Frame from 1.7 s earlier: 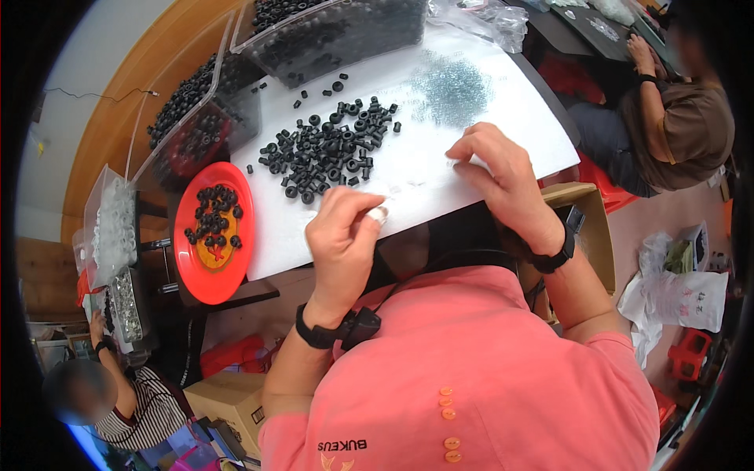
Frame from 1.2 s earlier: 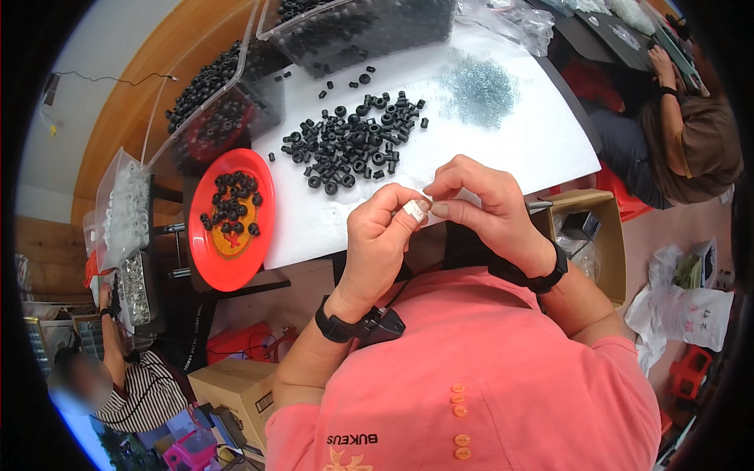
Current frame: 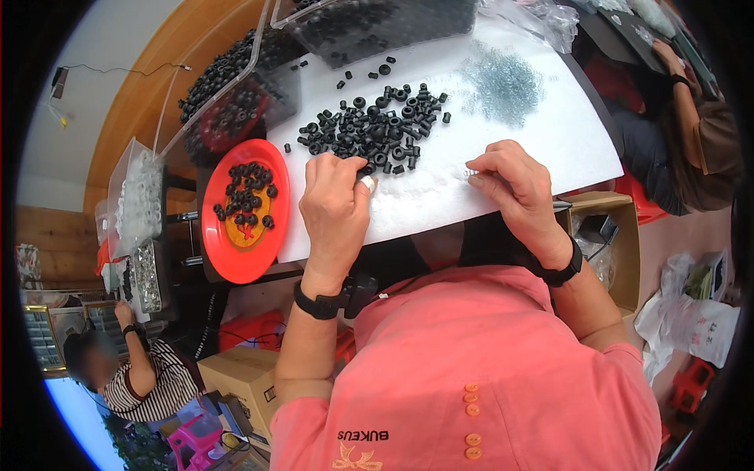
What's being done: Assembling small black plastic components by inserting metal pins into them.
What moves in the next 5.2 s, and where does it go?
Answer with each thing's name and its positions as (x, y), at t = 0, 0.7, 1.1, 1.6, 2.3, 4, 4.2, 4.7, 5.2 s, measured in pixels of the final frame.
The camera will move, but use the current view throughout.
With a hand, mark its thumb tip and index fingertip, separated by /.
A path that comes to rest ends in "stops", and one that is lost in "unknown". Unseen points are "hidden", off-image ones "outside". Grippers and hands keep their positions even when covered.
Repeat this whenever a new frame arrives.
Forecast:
black plastic ring cap: hidden (433, 196) (429, 200) (431, 198) (428, 193) (451, 189) (449, 189) (452, 188) (447, 192)
small black plastic plunger: (447, 118) (447, 118) (447, 118) (447, 118) (447, 118) (471, 153) (468, 157) (456, 178) (452, 184)
small metal spring: (469, 173) (443, 194) (436, 196) hidden hidden hidden hidden hidden hidden
left hand: (364, 181)/(362, 165) (416, 203)/(430, 187) (424, 205)/(431, 190) (425, 208)/(432, 191) (426, 199)/(429, 184) (439, 202)/(453, 180) (443, 197)/(456, 176) (448, 195)/(454, 178) (445, 195)/(446, 184)
right hand: (474, 178)/(479, 169) (451, 197)/(453, 187) (446, 199)/(445, 191) (446, 205)/(434, 192) (465, 170)/(461, 158) (479, 158)/(482, 154) (479, 159)/(481, 154) (461, 180)/(470, 175) (462, 187)/(464, 181)

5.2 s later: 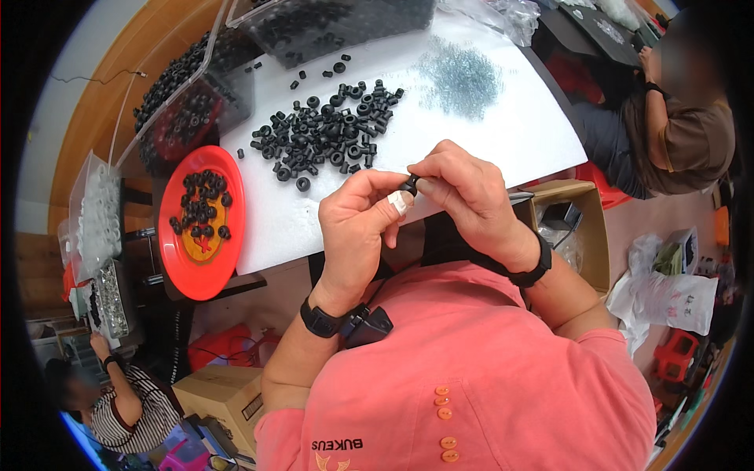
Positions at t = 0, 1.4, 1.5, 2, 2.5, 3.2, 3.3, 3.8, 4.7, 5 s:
black plastic ring cap: (408, 188) (411, 191) (409, 190) (411, 193) (416, 192) (418, 198) stops
small black plastic plunger: (413, 179) (416, 184) (413, 182) (416, 185) (419, 188) (418, 188) stops
left hand: (406, 191)/(407, 181) (407, 193)/(409, 181) (403, 191)/(406, 179) (403, 192)/(407, 182) (408, 189)/(413, 184) (414, 199)/(418, 198) stops
right hand: (423, 182)/(425, 176) (423, 179)/(429, 178) (417, 181)/(429, 180) (420, 188)/(429, 179) (413, 199)/(433, 185) (422, 193)/(434, 182) (420, 195)/(432, 183) (428, 188)/(427, 187) (426, 211)/(432, 198) (412, 211)/(430, 202)

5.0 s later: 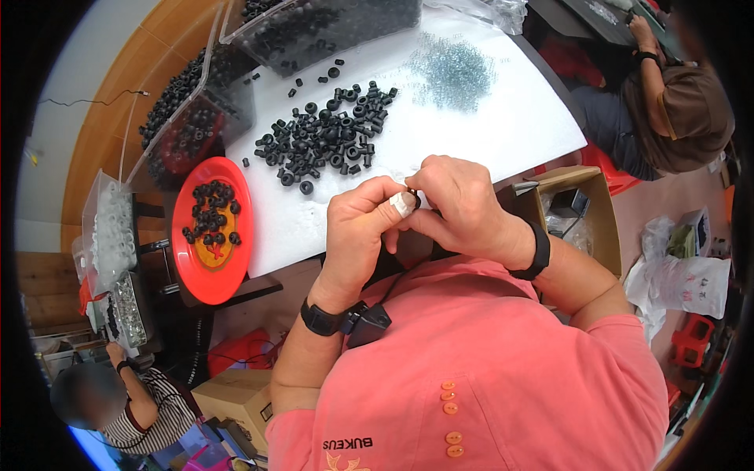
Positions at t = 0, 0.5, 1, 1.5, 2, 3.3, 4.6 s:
black plastic ring cap: (413, 198) (420, 206) (427, 191) (434, 176) (347, 212) hidden hidden
left hand: (408, 197)/(416, 198) (416, 203)/(421, 207) (413, 198)/(423, 199) (402, 179)/(407, 166) (332, 201)/(341, 194) (395, 183)/(399, 176) (357, 194)/(359, 179)
right hand: (411, 208)/(427, 198) (412, 211)/(432, 204) (408, 208)/(434, 202) (422, 185)/(445, 173) (379, 217)/(390, 190) (500, 69)/(494, 64) (460, 124)/(455, 115)

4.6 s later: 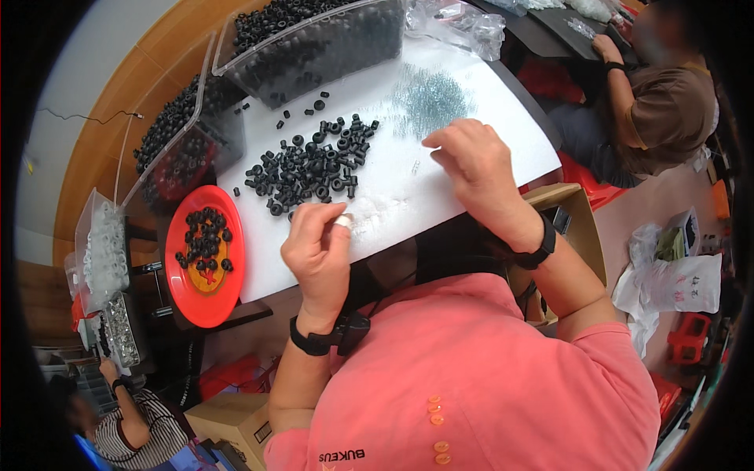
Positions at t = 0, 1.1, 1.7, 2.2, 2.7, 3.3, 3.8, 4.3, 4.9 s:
black plastic ring cap: hidden hidden (378, 214) (378, 227) (359, 235) (348, 231) (360, 231) (374, 219) (375, 221)
small black plastic plunger: hidden hidden (356, 181) (356, 181) (356, 181) hidden hidden (392, 195) (377, 212)
left hand: (343, 223)/(345, 208) (323, 185)/(333, 168) (374, 219)/(377, 201) (369, 232)/(375, 216) (353, 238)/(357, 223) (343, 236)/(348, 219) (355, 237)/(360, 213) (369, 223)/(376, 204) (371, 223)/(374, 207)
right hand: (439, 153)/(434, 145) (460, 176)/(458, 174) (392, 212)/(390, 205) (386, 219)/(387, 217) (386, 207)/(381, 198) (419, 196)/(411, 191) (413, 199)/(406, 193) (401, 198)/(402, 190) (384, 212)/(387, 208)

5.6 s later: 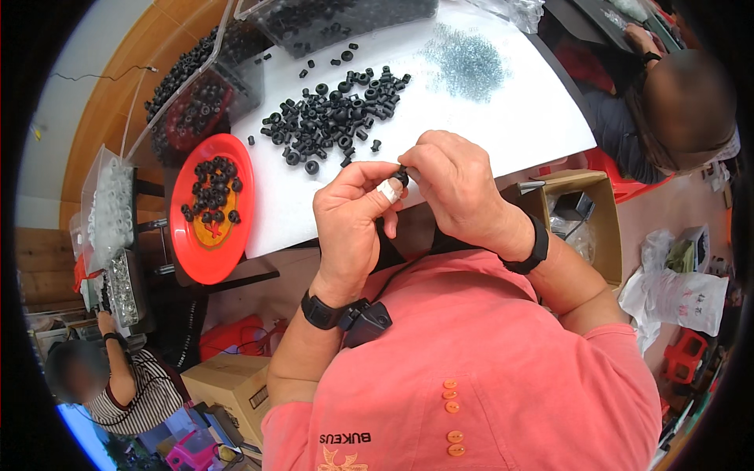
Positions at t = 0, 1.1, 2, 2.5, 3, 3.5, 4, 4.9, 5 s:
left hand: (393, 180)/(396, 166) (402, 182)/(410, 182) (282, 191)/(288, 176) (346, 173)/(348, 161) (326, 146)/(323, 115) (352, 158)/(362, 130) (334, 176)/(297, 136) (341, 184)/(333, 168) (342, 184)/(335, 168)
right hand: (409, 182)/(418, 169) (411, 185)/(423, 172) (436, 168)/(441, 146) (458, 117)/(463, 121) (455, 126)/(452, 125) stops

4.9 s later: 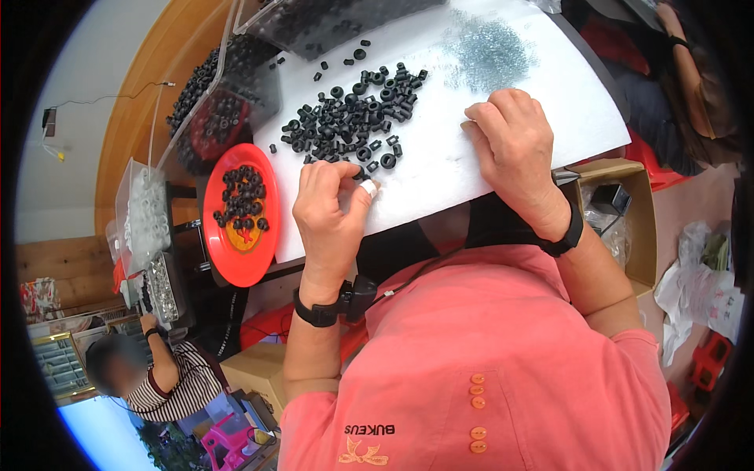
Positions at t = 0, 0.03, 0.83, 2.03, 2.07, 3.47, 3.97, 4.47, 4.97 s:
black plastic ring cap: (388, 161) (388, 161) (388, 154) (397, 192) (395, 191) (391, 192) (430, 166) stops
small black plastic plunger: hidden hidden hidden (397, 151) (397, 151) hidden hidden (439, 144) (431, 153)
left hand: (365, 187)/(355, 173) (366, 187)/(357, 173) (376, 164)/(383, 145) (391, 197)/(396, 181) (388, 197)/(393, 180) (389, 201)/(393, 179) (423, 174)/(431, 153) stops
right hand: (475, 123)/(480, 122) (475, 124)/(480, 122) (472, 123)/(478, 121) (424, 186)/(425, 172) (427, 168)/(430, 155) (457, 120)/(451, 116) (458, 126)/(458, 119) (446, 148)/(449, 139) (439, 154)/(436, 148)

